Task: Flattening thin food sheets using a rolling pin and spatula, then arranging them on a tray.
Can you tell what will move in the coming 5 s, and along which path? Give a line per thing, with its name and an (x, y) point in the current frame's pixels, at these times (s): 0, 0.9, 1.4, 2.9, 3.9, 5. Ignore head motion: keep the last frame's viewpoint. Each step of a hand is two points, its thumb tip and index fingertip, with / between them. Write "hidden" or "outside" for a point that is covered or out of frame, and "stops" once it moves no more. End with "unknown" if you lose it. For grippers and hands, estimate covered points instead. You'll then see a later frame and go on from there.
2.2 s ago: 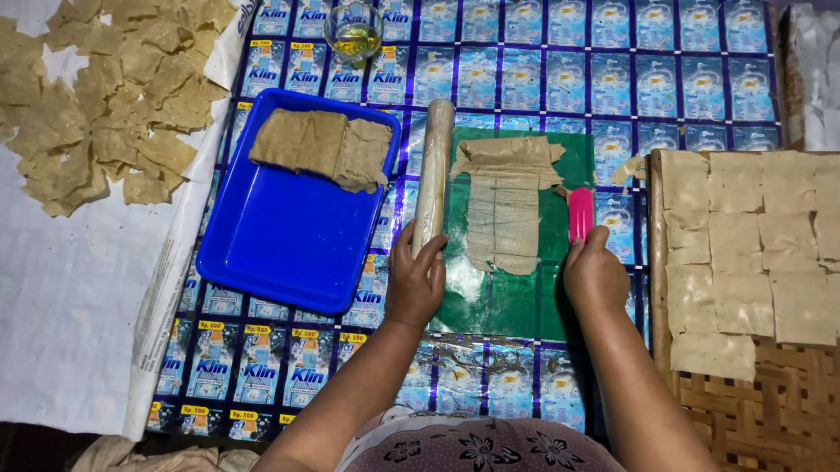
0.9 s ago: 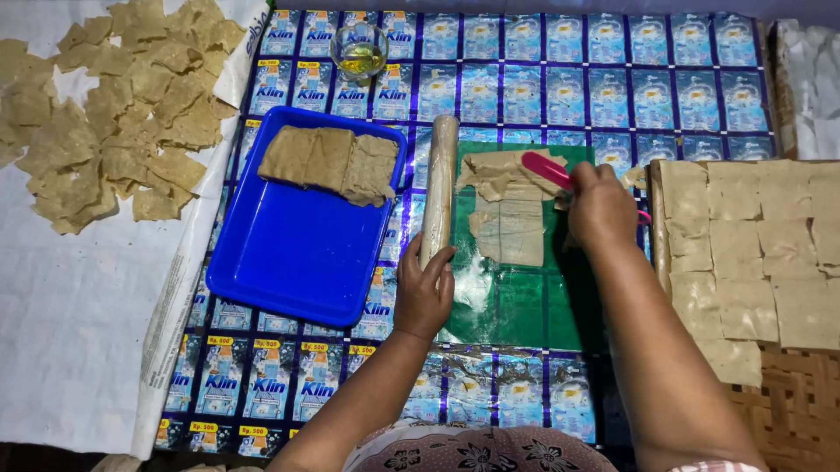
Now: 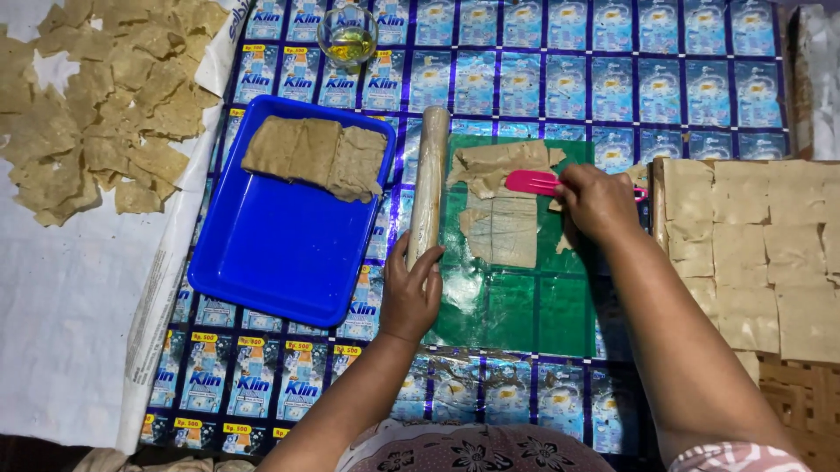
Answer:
pink plastic spatula: (551, 185) (579, 192) (563, 199) (568, 256) (601, 259) (601, 259)
cut square of dough: (504, 232) (504, 232) (504, 232) (506, 238) (554, 313) (835, 364)
left hand: (434, 271)/(441, 249) (435, 272)/(440, 251) (436, 273)/(440, 246) (470, 218)/(490, 225) (539, 304)/(545, 303) (641, 372)/(648, 358)
right hand: (559, 186)/(568, 184) (585, 195)/(595, 194) (564, 201)/(577, 199) (577, 273)/(583, 244) (631, 310)/(580, 307) outside

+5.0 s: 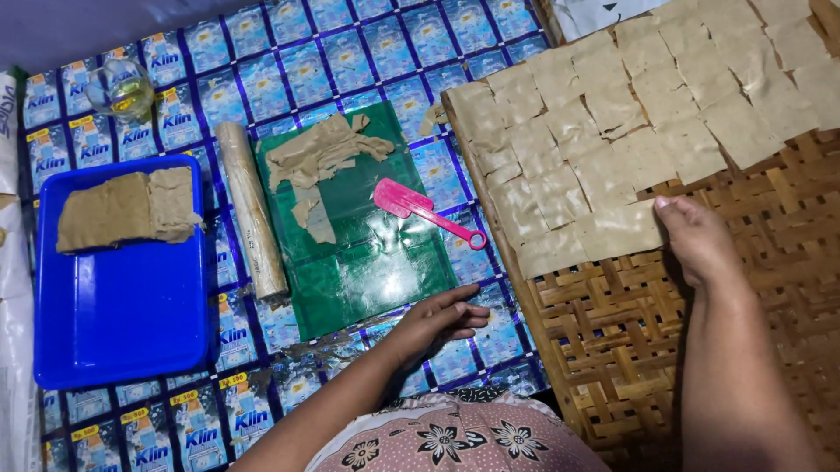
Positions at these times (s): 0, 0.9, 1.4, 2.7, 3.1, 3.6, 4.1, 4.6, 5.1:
pink plastic spatula: (424, 211) (424, 211) (428, 201) (339, 213) (369, 183) (410, 161) (351, 121) (348, 196) (355, 195)
plastic-wrapped rolling pin: (251, 210) (251, 210) (251, 210) (251, 210) (251, 210) (186, 183) (22, 212) stops
ragged dough sheet: (323, 151) (323, 151) (323, 151) (323, 151) (323, 151) (323, 151) (307, 156) (271, 167) (242, 174)
small dough scrap: (314, 216) (314, 216) (314, 216) (334, 206) hidden hidden hidden hidden hidden
left hand: (463, 305)/(477, 289) (454, 300)/(470, 280) (354, 282)/(357, 267) (271, 286)/(248, 257) (268, 281)/(246, 255) (251, 217)/(212, 182) (272, 171)/(259, 130) (301, 210)/(289, 168) (301, 219)/(308, 179)
right hand: (660, 203)/(652, 204) (669, 206)/(665, 205) (453, 226)/(459, 219) (341, 222)/(327, 213) (369, 195)/(370, 191) (414, 170)/(414, 162) (368, 129)/(359, 119) (385, 214)/(357, 192) (384, 224)/(354, 192)

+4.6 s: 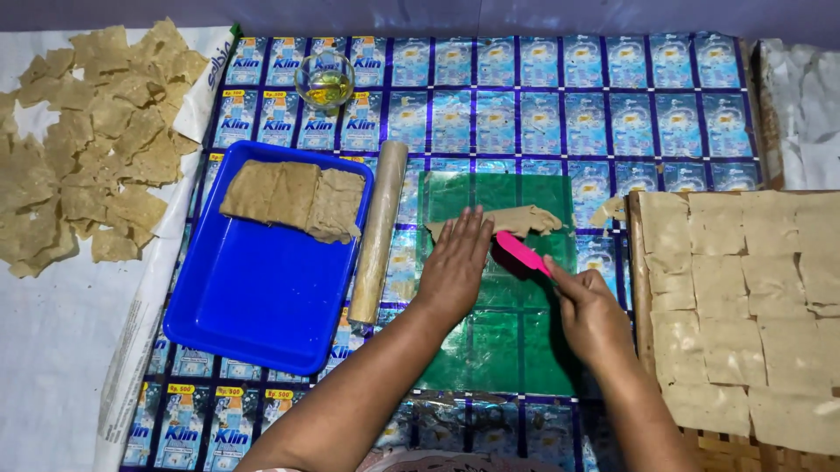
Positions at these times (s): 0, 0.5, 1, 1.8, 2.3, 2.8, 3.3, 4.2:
pink plastic spatula: (535, 262) (533, 260) (510, 327) (492, 371) stops
plastic-wrapped rolling pin: (378, 233) (378, 233) (422, 236) (479, 302) (507, 258) (502, 247) (503, 250) (494, 292)
ragged dough sheet: (501, 220) (505, 229) (494, 255) stops
left hand: (480, 257)/(490, 217) (469, 262)/(494, 229) (416, 272)/(412, 227) (407, 309)/(400, 264) (471, 251)/(468, 212) (458, 206)/(451, 209) (455, 207)/(447, 207) (456, 264)/(444, 224)
right hand: (567, 294)/(549, 263) (549, 298)/(531, 256) (532, 364)/(518, 324) (620, 261)/(617, 238) (543, 198)/(556, 214) (542, 204)/(548, 217) (554, 211)/(552, 204) (526, 268)/(556, 223)

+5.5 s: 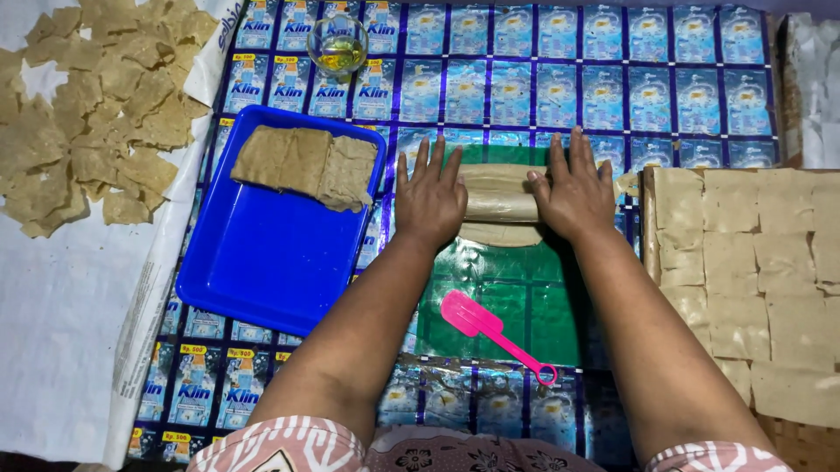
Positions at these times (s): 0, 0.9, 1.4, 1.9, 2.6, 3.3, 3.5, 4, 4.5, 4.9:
plastic-wrapped rolling pin: (501, 207) (503, 254) (497, 247) (505, 208) (505, 221) (509, 238) (508, 247) (509, 263) (504, 288) (505, 316)
left hand: (458, 181)/(456, 147) (457, 270)/(458, 235) (462, 245)/(459, 209) (465, 164)/(457, 123) (466, 202)/(464, 166) (463, 194)/(456, 151) (461, 206)/(456, 164) (464, 240)/(457, 201) (463, 284)/(460, 246) (439, 322)/(456, 286)
right hand: (532, 173)/(557, 134) (539, 261)/(562, 225) (530, 243)/(564, 210) (541, 161)/(561, 127) (541, 196)/(552, 162) (555, 185)/(575, 157) (553, 195)/(566, 168) (556, 234)/(564, 207) (548, 282)/(569, 248) (544, 340)/(569, 299)

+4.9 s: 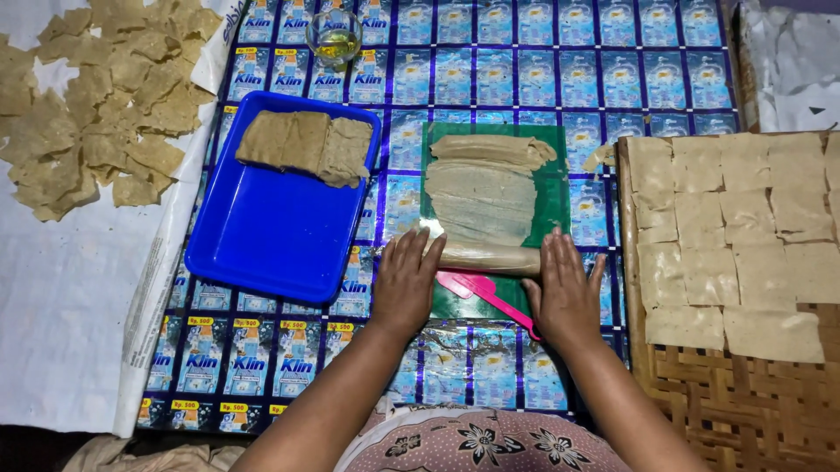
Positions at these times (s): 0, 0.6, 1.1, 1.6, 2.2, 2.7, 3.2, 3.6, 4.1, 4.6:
pink plastic spatula: (487, 294) (487, 294) (487, 294) (487, 294) (487, 294) (472, 306) (508, 304) (522, 281) (521, 263) (522, 242)
plastic-wrapped rolling pin: (488, 258) (481, 207) (484, 159) (480, 163) (482, 218) (474, 196) (405, 181) stops
left hand: (425, 268)/(440, 231) (448, 211)/(433, 168) (441, 96)/(427, 57) (433, 114)/(417, 66) (438, 231)/(440, 195) (451, 254)/(428, 233) (410, 246)/(405, 212) (413, 247)/(415, 219) stops
right hand: (526, 280)/(548, 238) (509, 214)/(539, 173) (515, 102)/(535, 60) (511, 109)/(533, 65) (510, 248)/(534, 202) (475, 327)/(481, 305) (507, 320)/(516, 323) (518, 293)/(530, 295) (518, 274)/(530, 274) (517, 251)/(530, 253)

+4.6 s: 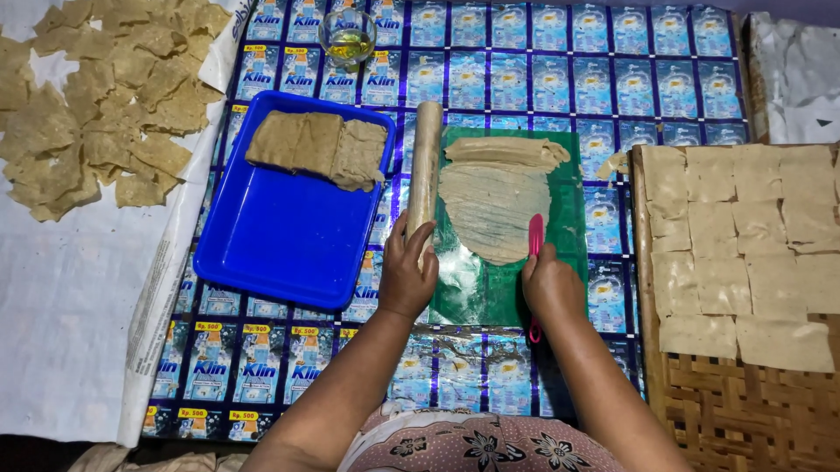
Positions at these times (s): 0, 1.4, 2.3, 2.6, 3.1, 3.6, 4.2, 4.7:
pink plastic spatula: (535, 248) (508, 266) (497, 274) (497, 254) (499, 222) (499, 188) (594, 180) (579, 180)
right hand: (531, 258)/(543, 259) (505, 278)/(519, 278) (493, 285)/(506, 284) (494, 266)/(507, 265) (496, 234)/(509, 235) (500, 198)/(511, 199) (604, 184)/(604, 185) (587, 183)/(589, 185)

